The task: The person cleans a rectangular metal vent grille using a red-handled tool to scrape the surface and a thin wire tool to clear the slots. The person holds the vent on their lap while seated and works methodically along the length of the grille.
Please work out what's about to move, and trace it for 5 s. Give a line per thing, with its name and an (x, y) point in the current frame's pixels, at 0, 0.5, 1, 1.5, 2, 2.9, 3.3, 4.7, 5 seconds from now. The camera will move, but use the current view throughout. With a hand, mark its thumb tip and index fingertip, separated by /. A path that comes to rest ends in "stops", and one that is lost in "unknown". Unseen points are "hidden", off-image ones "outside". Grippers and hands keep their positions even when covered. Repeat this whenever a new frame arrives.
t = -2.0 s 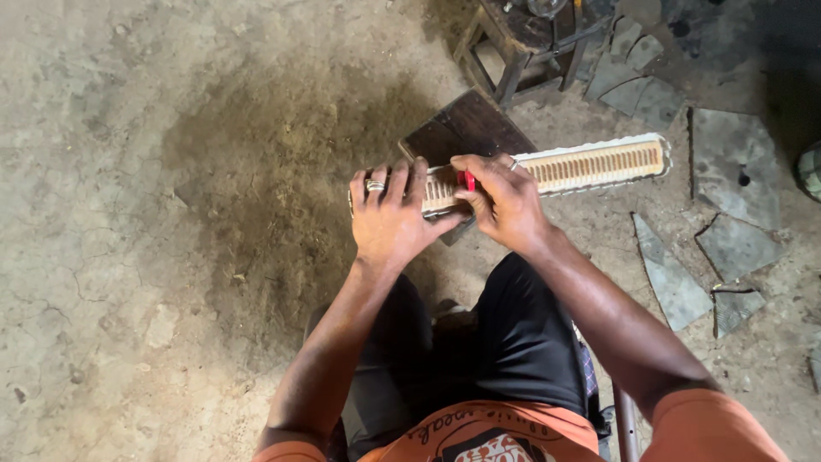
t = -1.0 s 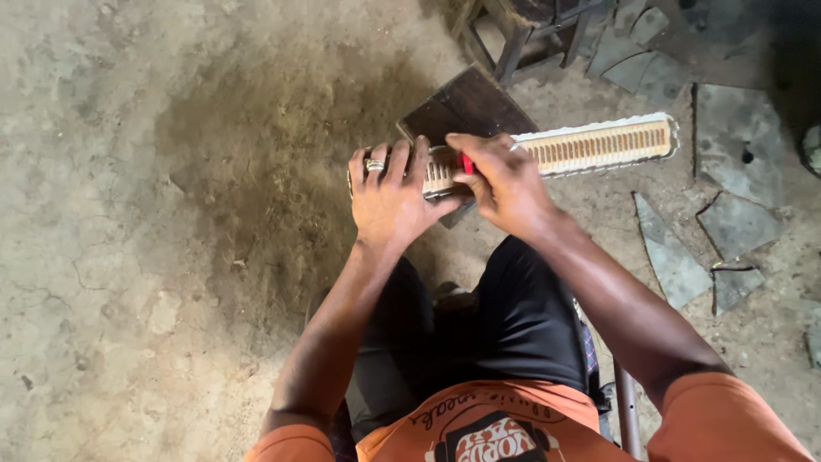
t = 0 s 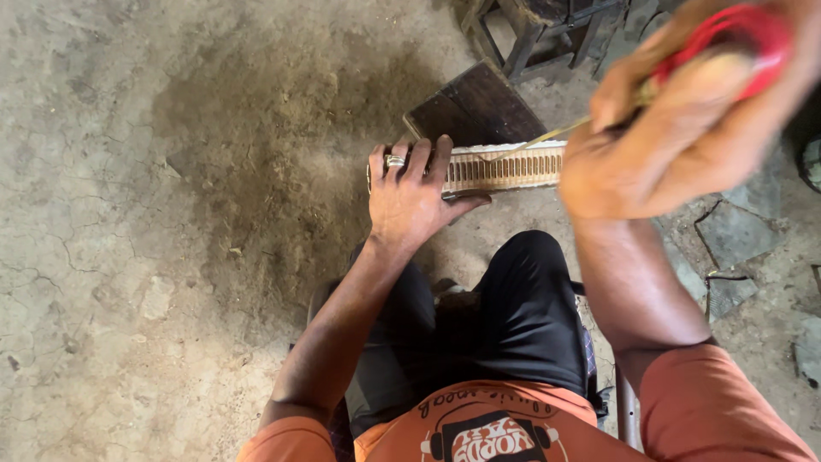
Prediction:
long rectangular slotted vent grille: (526, 166) (516, 161) (510, 148) (512, 147) (512, 148) stops
thin metal rod tool with red handle: (629, 103) (645, 100) (611, 46) (614, 62) (610, 59) (502, 118) (487, 145) hidden hidden
left hand: (483, 202)/(446, 139) (474, 203)/(430, 140) (467, 189)/(420, 135) (468, 188)/(418, 136) (468, 189)/(418, 135) (468, 191)/(422, 132) (466, 195)/(425, 131) (463, 195)/(429, 132) (470, 194)/(429, 134)
right hand: (687, 96)/(739, 25) (738, 42)/(743, 1) outside outside/(697, 17) outside/(698, 6) (483, 91)/(496, 84) (469, 145)/(479, 133) (454, 131)/(445, 130) (518, 71)/(499, 72)

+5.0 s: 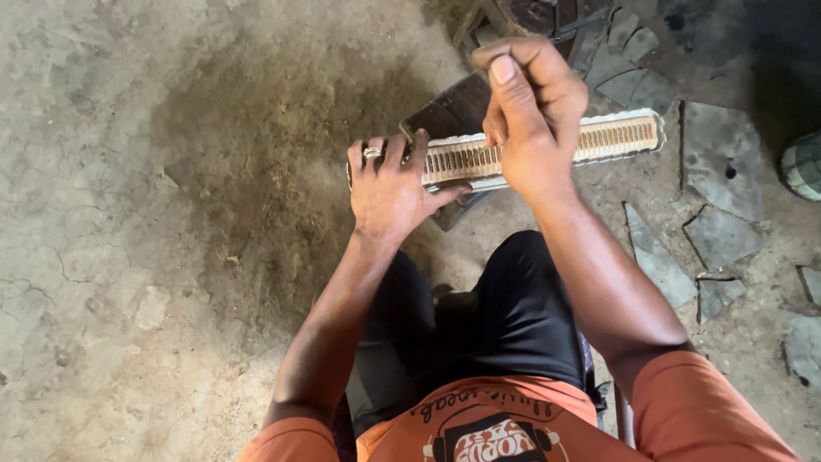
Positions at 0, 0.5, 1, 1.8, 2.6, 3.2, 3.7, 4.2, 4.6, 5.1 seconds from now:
thin metal rod tool with red handle: hidden hidden hidden hidden hidden (516, 146) (504, 159) (469, 173) (500, 158) (470, 170)
right hand: (502, 69)/(484, 72) (473, 95)/(459, 96) (453, 115)/(440, 118) (447, 124)/(435, 129) (448, 133)/(437, 136) (508, 156)/(517, 108) (491, 167)/(502, 133) (459, 189)/(460, 154) (486, 165)/(493, 133) (459, 178)/(455, 149)

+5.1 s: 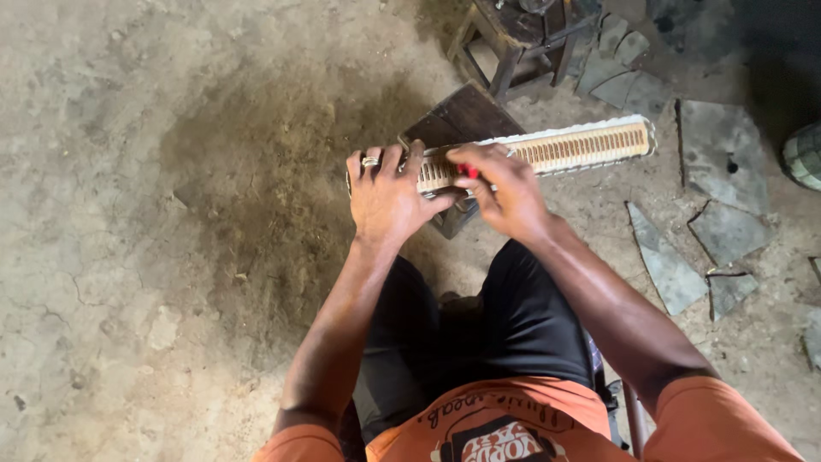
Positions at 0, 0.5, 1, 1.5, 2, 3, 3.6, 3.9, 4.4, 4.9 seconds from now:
thin metal rod tool with red handle: (468, 172) (490, 161) (466, 174) (585, 130) (493, 150) (494, 151) (512, 159) (499, 162) (470, 174) (465, 168)
right hand: (458, 181)/(452, 153) (476, 168)/(483, 144) (458, 181)/(452, 155) (591, 141)/(620, 81) (479, 159)/(489, 136) (478, 161)/(490, 132) (499, 169)/(505, 141) (493, 168)/(492, 137) (460, 186)/(456, 159) (457, 176)/(453, 150)

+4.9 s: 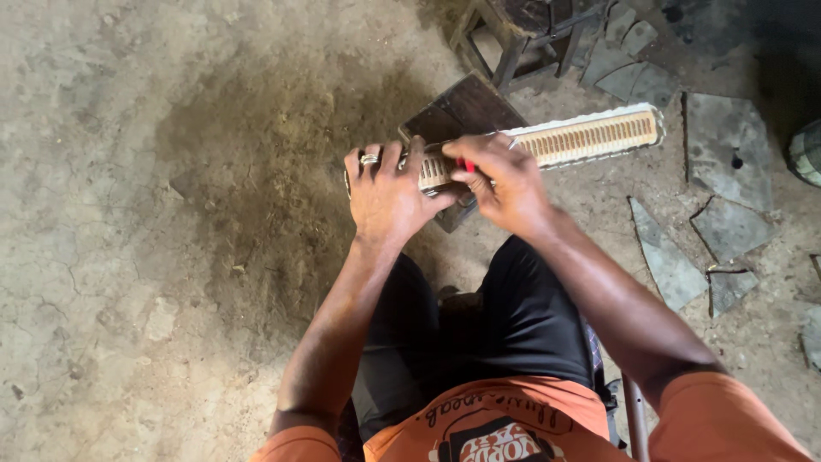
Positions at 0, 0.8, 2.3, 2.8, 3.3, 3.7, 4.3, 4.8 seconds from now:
thin metal rod tool with red handle: (466, 164) (478, 162) (703, 139) (613, 269) (600, 264) (585, 278) (541, 295) (519, 300)
right hand: (457, 173)/(453, 146) (465, 169)/(468, 146) (751, 134)/outside (520, 200)/(518, 187) (512, 190)/(514, 180) (499, 197)/(502, 194) (486, 198)/(492, 202) (478, 196)/(486, 192)

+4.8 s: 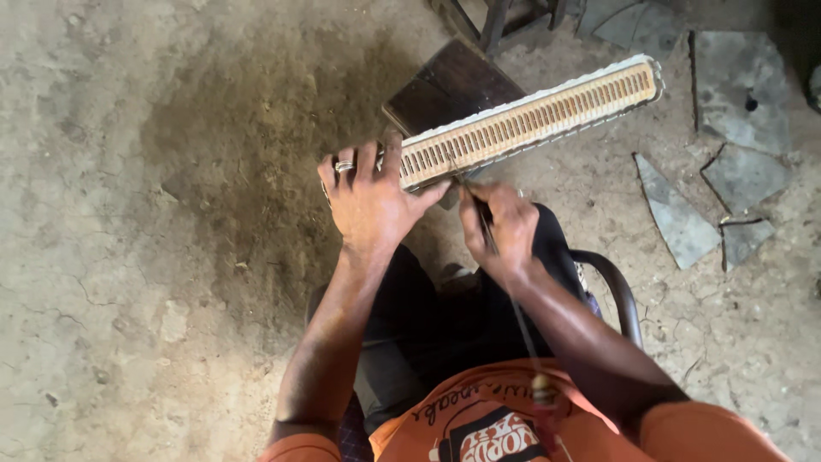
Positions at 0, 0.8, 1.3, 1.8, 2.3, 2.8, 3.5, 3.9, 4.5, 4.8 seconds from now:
thin metal rod tool with red handle: (512, 298) (488, 294) (493, 296) (533, 292) (538, 282) (516, 289) (486, 299) (482, 301) (524, 298) (528, 291)

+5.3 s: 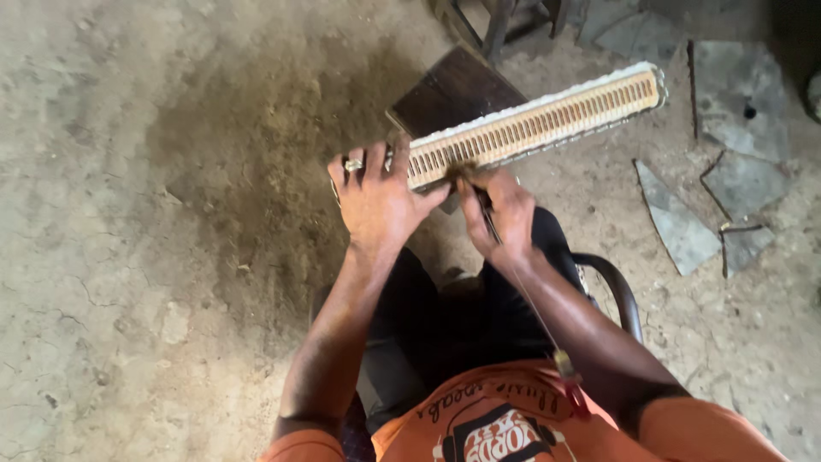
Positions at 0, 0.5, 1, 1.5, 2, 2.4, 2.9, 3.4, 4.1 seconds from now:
thin metal rod tool with red handle: (521, 285) (520, 286) (493, 297) (503, 300) (492, 297) (495, 299) (499, 298) (526, 288) (514, 301)
right hand: (465, 183)/(471, 176) (464, 188)/(470, 185) (460, 192)/(467, 183) (460, 195)/(469, 190) (458, 192)/(466, 188) (458, 191)/(468, 188) (456, 187)/(465, 184) (463, 191)/(473, 188) (455, 199)/(465, 195)

